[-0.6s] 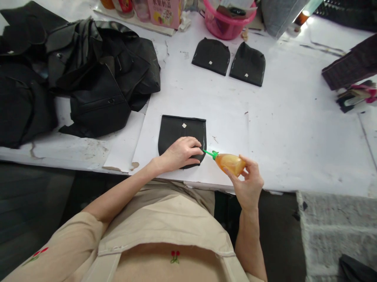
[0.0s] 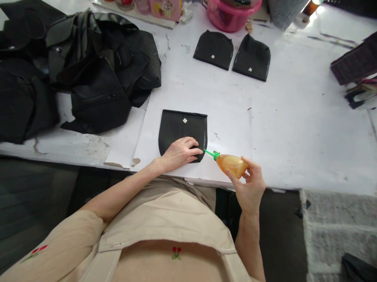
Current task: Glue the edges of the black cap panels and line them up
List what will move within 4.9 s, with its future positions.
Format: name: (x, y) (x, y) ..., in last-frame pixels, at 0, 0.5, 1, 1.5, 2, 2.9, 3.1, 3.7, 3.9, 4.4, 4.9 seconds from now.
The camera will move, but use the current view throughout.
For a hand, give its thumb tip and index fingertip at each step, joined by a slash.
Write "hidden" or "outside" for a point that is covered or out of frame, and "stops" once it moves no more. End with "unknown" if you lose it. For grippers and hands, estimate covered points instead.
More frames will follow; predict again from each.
amber glue bottle with green nozzle: (231, 165) (229, 170) (227, 176) (227, 173) (237, 176) (230, 176) (229, 176) (231, 175) (233, 173) (228, 179) (223, 183)
left hand: (196, 156)/(199, 154) (196, 155)/(196, 156) (196, 156)/(196, 155) (195, 156)/(196, 154) (198, 152)/(197, 152) (204, 149)/(201, 146) (203, 148)/(201, 146) (201, 150)/(204, 145) stops
right hand: (226, 170)/(241, 159) (226, 175)/(239, 164) (225, 181)/(238, 170) (226, 177)/(238, 168) (235, 180)/(249, 170) (226, 181)/(241, 175) (224, 181)/(241, 176) (226, 179)/(242, 175) (227, 178)/(244, 174) (224, 184)/(240, 177) (219, 190)/(236, 182)

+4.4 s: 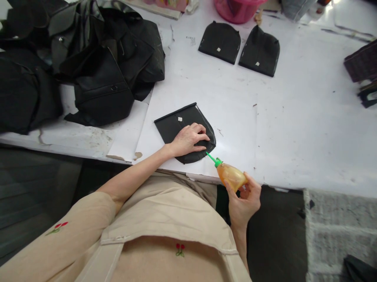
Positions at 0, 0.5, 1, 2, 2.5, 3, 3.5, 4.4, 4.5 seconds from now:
amber glue bottle with green nozzle: (230, 175) (226, 180) (222, 181) (210, 178) (231, 184) (235, 185) (229, 184) stops
left hand: (204, 147)/(207, 140) (204, 147)/(207, 141) (192, 157)/(199, 146) (191, 153)/(196, 147) (196, 150)/(198, 143) (210, 146)/(207, 138) (207, 151)/(206, 139) stops
right hand: (226, 180)/(243, 175) (221, 186)/(239, 179) (218, 187)/(235, 180) (205, 186)/(221, 176) (233, 186)/(238, 177) (232, 190)/(251, 186) (223, 189)/(241, 186) (222, 190)/(240, 187) (219, 189)/(238, 186)

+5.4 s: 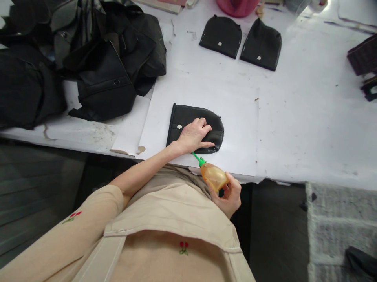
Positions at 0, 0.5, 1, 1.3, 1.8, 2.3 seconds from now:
amber glue bottle with green nozzle: (213, 176) (207, 173) (197, 168) (191, 165) (207, 163) (262, 157)
left hand: (211, 142)/(208, 132) (174, 131)/(171, 129) (171, 132)/(168, 133) (172, 132)/(168, 133) (171, 131)/(167, 134) (179, 126)/(176, 121)
right hand: (208, 181)/(225, 175) (202, 179)/(219, 171) (193, 175)/(208, 164) (189, 173)/(201, 160) (211, 164)/(212, 156) (270, 160)/(268, 158)

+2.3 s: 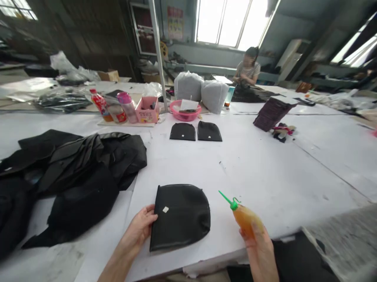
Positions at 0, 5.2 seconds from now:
amber glue bottle with green nozzle: (246, 219) (194, 212)
black cap panel with silver stud: (180, 215) (235, 139)
left hand: (161, 215)/(157, 209) (201, 217)/(200, 212)

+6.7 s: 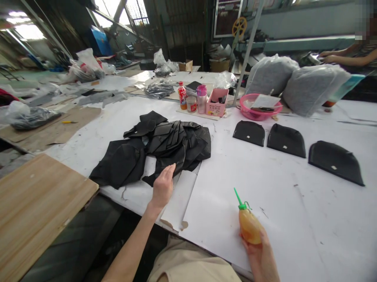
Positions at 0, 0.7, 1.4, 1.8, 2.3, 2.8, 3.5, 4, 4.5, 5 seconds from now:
amber glue bottle with green nozzle: (249, 225) (314, 261) (288, 252) (292, 256) (289, 255) (289, 255) (309, 264) (297, 242) (292, 238) (297, 232)
black cap panel with silver stud: (168, 163) (237, 212) (240, 216) (236, 202) (236, 204) (235, 202) (232, 213) (231, 210) stops
left hand: (169, 177)/(177, 165) (217, 184)/(216, 180) (233, 227)/(228, 228) (233, 152)/(230, 151) (239, 200)/(242, 194) (237, 187)/(238, 189) (248, 193)/(244, 192) (245, 231)/(251, 201) stops
right hand: (258, 228)/(253, 219) (333, 275)/(320, 263) (307, 261)/(293, 249) (312, 270)/(297, 256) (309, 268)/(294, 255) (309, 269)/(294, 253) (318, 270)/(319, 259) (296, 243)/(311, 239) (305, 238)/(297, 234) (297, 237)/(302, 237)

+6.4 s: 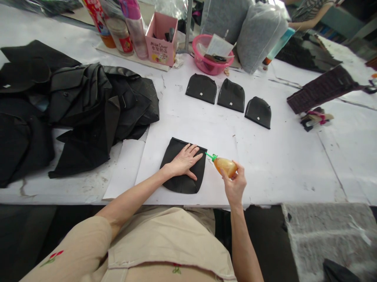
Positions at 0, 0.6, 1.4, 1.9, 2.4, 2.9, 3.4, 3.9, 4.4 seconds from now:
amber glue bottle with green nozzle: (225, 166) (225, 165) (225, 172) (225, 179) (225, 185) (224, 188) (224, 192) (224, 199) (222, 206)
left hand: (197, 179)/(201, 155) (197, 178)/(201, 155) (195, 179)/(201, 155) (196, 178)/(201, 155) (195, 178)/(201, 155) (197, 184)/(198, 163) (195, 189)/(197, 166) stops
right hand: (222, 169)/(232, 161) (222, 167)/(231, 161) (222, 174)/(232, 167) (222, 182)/(232, 173) (222, 189)/(232, 179) (222, 192)/(232, 183) (221, 196)/(231, 186) (221, 203)/(231, 193) (220, 210)/(229, 199)

